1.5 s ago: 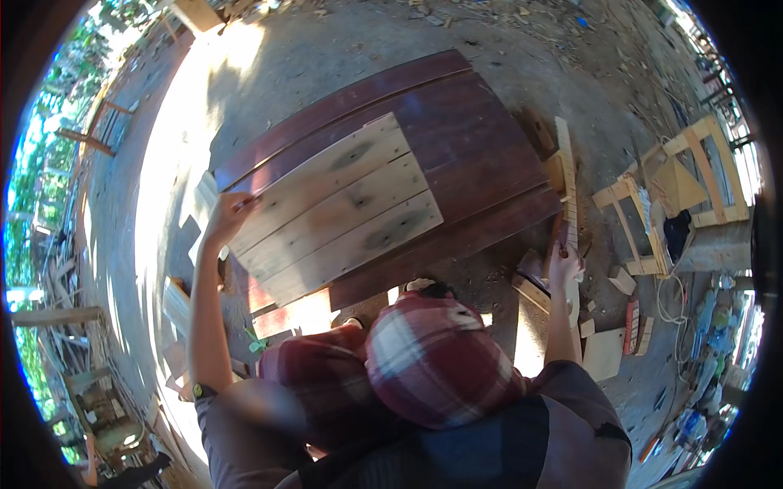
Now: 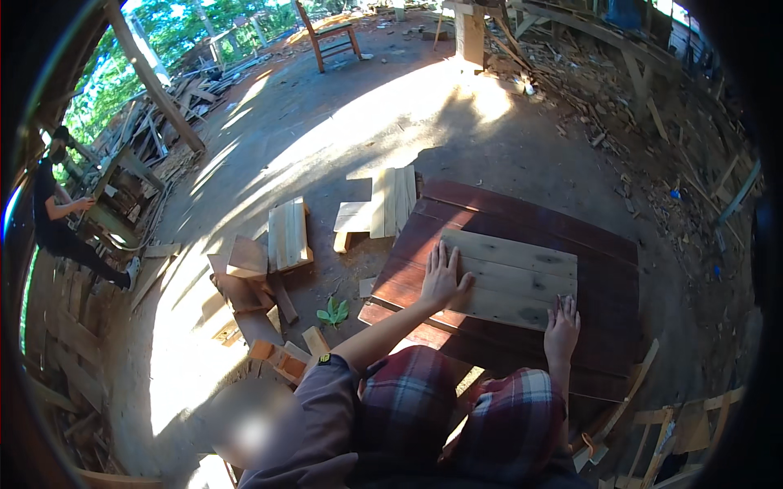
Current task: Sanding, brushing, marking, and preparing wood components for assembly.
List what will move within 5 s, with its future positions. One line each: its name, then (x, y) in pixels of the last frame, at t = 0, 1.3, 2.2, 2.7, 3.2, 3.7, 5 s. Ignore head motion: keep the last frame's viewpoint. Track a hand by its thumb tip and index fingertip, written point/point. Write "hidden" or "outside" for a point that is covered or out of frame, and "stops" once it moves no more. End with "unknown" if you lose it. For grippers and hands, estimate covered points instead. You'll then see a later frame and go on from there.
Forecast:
small brown piece of sandpaper: (563, 306) (570, 298) (575, 260) (573, 296) (570, 267) (562, 289) (540, 299)
right hand: (552, 312)/(559, 297) (565, 300)/(571, 289) (571, 258)/(574, 249) (569, 304)/(573, 293) (564, 273)/(567, 261) (556, 296)/(561, 281) (536, 306)/(541, 290)

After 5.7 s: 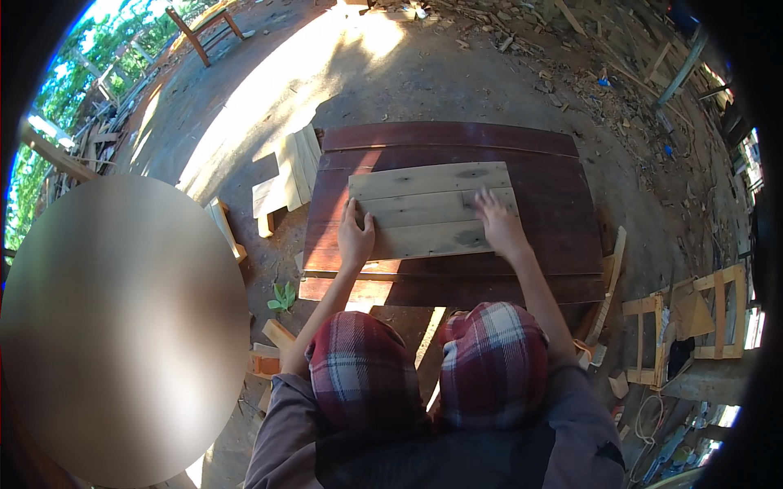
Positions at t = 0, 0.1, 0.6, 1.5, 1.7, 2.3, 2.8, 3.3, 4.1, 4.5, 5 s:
pale wooden stool with three-plank top: (431, 210) (429, 210) (440, 213) (445, 213) (441, 209) (439, 210) (447, 212) (445, 213) (440, 210) (442, 212) (448, 208)
small brown piece of sandpaper: (483, 202) (489, 241) (487, 186) (490, 185) (448, 247) (510, 199) (502, 191) (447, 205) (415, 213) (480, 166) (454, 155)
left hand: (372, 216)/(354, 198) (363, 216)/(346, 199) (384, 231)/(362, 215) (391, 233)/(364, 223) (383, 232)/(357, 221) (381, 233)/(359, 223) (385, 232)/(364, 222) (384, 235)/(362, 223) (401, 281)/(384, 250) (411, 271)/(390, 239) (405, 271)/(396, 248)
right hand: (480, 216)/(480, 197) (483, 259)/(481, 237) (484, 194)/(482, 177) (482, 198)/(480, 182) (451, 259)/(449, 239) (501, 222)/(495, 208) (486, 212)/(484, 203) (454, 220)/(453, 204) (418, 230)/(420, 210) (469, 178)/(473, 162) (442, 171)/(445, 168)

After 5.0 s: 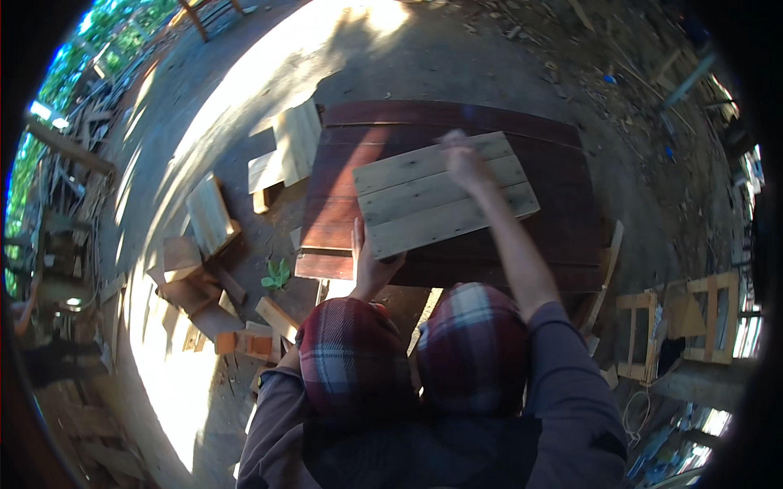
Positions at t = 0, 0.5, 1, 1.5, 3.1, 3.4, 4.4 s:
small brown piece of sandpaper: (450, 142) (403, 163) (371, 177) (353, 184) (376, 243) (363, 192) (366, 235)
left hand: (399, 254)/(391, 231) (395, 261)/(379, 232) (401, 260)/(378, 227) (401, 262)/(378, 226) (396, 258)/(375, 226) (388, 260)/(367, 227) (395, 252)/(372, 223)
right hand: (438, 157)/(441, 154) (403, 176)/(407, 167) (373, 184)/(372, 178) (353, 198)/(352, 183) (387, 244)/(368, 235) (368, 207)/(355, 192) (380, 257)/(369, 236)

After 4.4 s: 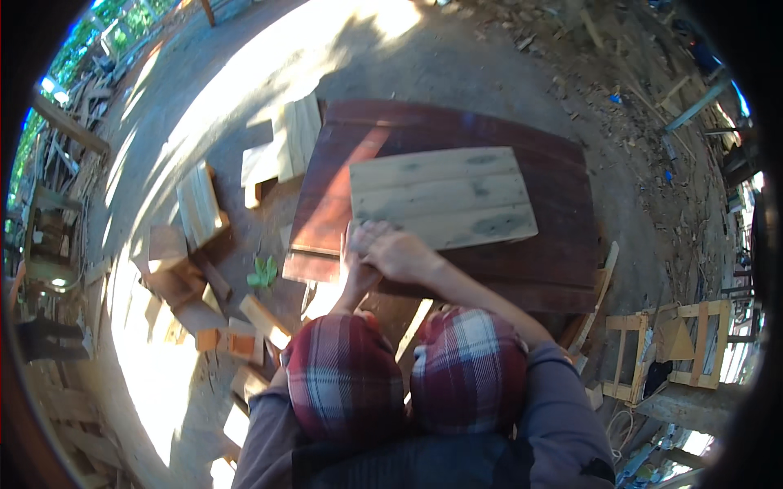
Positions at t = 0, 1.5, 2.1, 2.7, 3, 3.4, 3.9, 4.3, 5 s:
small brown piece of sandpaper: (363, 237) (369, 255) (415, 233) (498, 226) (400, 239) (507, 236) (445, 235) (517, 226) (519, 226)
left hand: (392, 256)/(370, 223) (392, 256)/(368, 223) (389, 259)/(369, 224) (394, 256)/(373, 222) (395, 257)/(378, 222) (392, 257)/(374, 225) (380, 257)/(366, 232) (378, 253)/(360, 231) (376, 254)/(359, 235)
right hand: (376, 261)/(366, 238) (373, 287)/(358, 267) (414, 259)/(405, 237) (487, 241)/(482, 220) (403, 264)/(393, 247) (506, 251)/(501, 226) (452, 256)/(442, 240) (477, 243)/(472, 222) (501, 240)/(503, 221)

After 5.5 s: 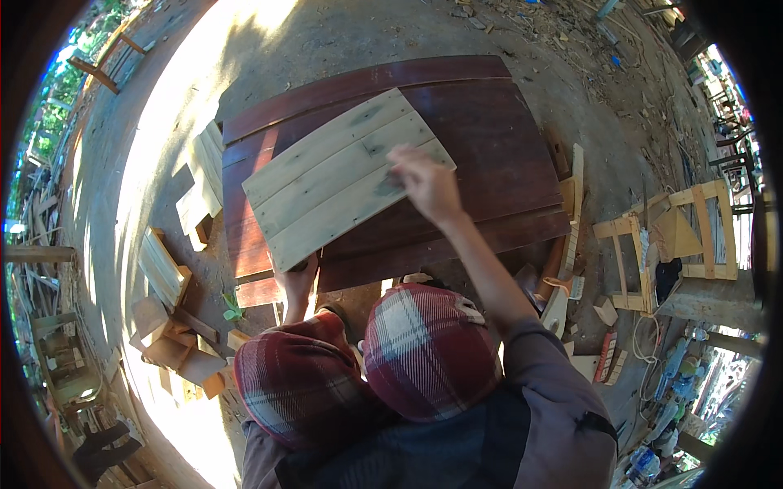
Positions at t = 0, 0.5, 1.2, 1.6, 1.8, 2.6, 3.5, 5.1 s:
small brown piece of sandpaper: (401, 161) (363, 197) (359, 181) (325, 185) (352, 162) (289, 196) (361, 99) (399, 99)
right hand: (395, 177)/(390, 163) (365, 210)/(368, 179) (355, 202)/(355, 177) (332, 193)/(328, 173) (346, 188)/(337, 164) (299, 204)/(287, 171) (347, 104)/(358, 80) (396, 108)/(396, 94)

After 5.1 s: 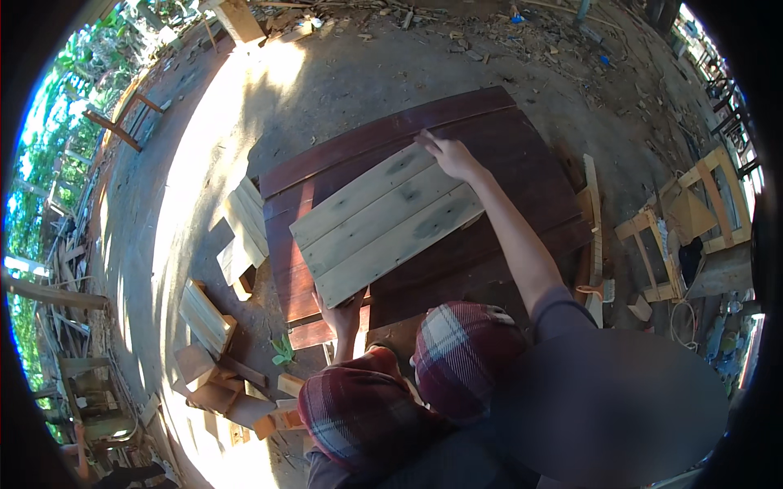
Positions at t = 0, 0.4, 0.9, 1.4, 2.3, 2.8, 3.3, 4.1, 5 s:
small brown piece of sandpaper: (426, 141) (438, 140) (465, 184) (477, 191) (473, 177) (478, 191) (471, 189) (476, 199) (478, 205)
right hand: (425, 149)/(421, 136) (435, 150)/(433, 140) (467, 193)/(463, 176) (479, 201)/(475, 182) (501, 168)/(480, 163) (478, 195)/(475, 181) (470, 196)/(470, 182) (476, 204)/(474, 189) (471, 212)/(470, 195)

